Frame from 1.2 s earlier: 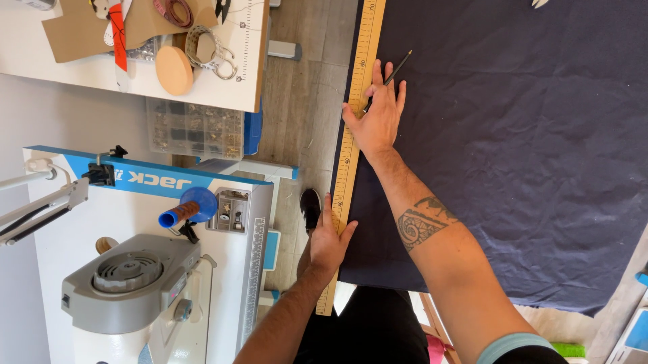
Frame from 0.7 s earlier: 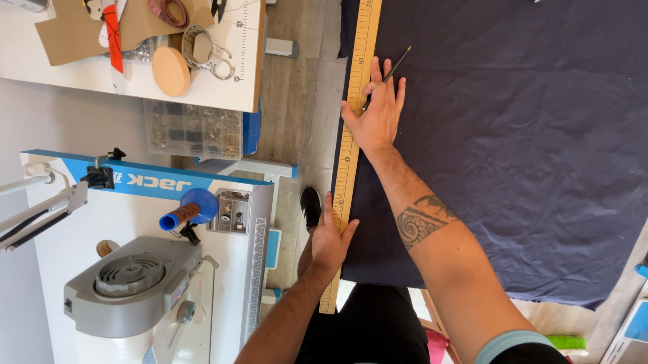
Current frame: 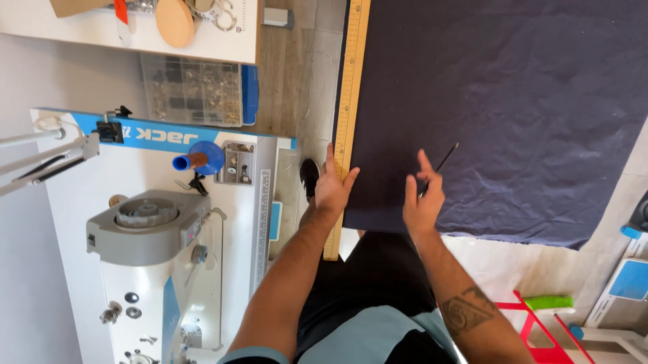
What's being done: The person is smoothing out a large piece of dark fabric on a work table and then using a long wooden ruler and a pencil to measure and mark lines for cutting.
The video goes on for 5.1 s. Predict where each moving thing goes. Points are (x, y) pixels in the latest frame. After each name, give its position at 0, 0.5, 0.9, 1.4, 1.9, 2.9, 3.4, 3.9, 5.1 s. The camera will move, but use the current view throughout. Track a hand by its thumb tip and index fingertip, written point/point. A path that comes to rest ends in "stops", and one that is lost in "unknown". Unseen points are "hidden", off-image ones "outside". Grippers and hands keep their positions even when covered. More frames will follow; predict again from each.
black pencil: (438, 168) (416, 230) (371, 199) (367, 197) (363, 197) (363, 177) (361, 159) (350, 219) (366, 193)
long wooden ruler: (347, 106) (345, 138) (343, 143) (343, 140) (344, 136) (345, 122) stops
left hand: (357, 171)/(328, 146) (319, 195)/(305, 176) (339, 206)/(335, 169) (336, 203)/(342, 161) (337, 202)/(343, 160) (337, 184)/(342, 131) stops
right hand: (407, 174)/(416, 177) (417, 231)/(409, 224) (373, 203)/(370, 199) (362, 197)/(359, 196) (360, 199)/(356, 196) (360, 181)/(361, 178) (356, 162)/(364, 160) (347, 217)/(347, 214) (363, 196)/(360, 194)

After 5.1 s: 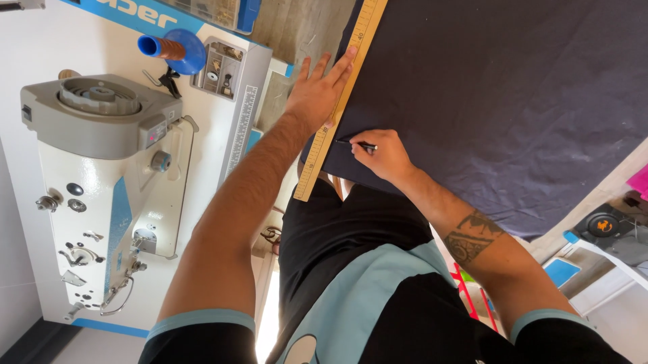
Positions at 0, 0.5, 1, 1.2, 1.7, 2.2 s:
black pencil: (356, 145) (397, 41) (342, 159) (372, 91) (355, 130) (344, 159)
right hand: (353, 146)/(350, 144) (390, 46)/(386, 46) (341, 155)/(340, 151) (363, 94)/(361, 100) (351, 124)/(351, 120) (345, 166)/(343, 163)

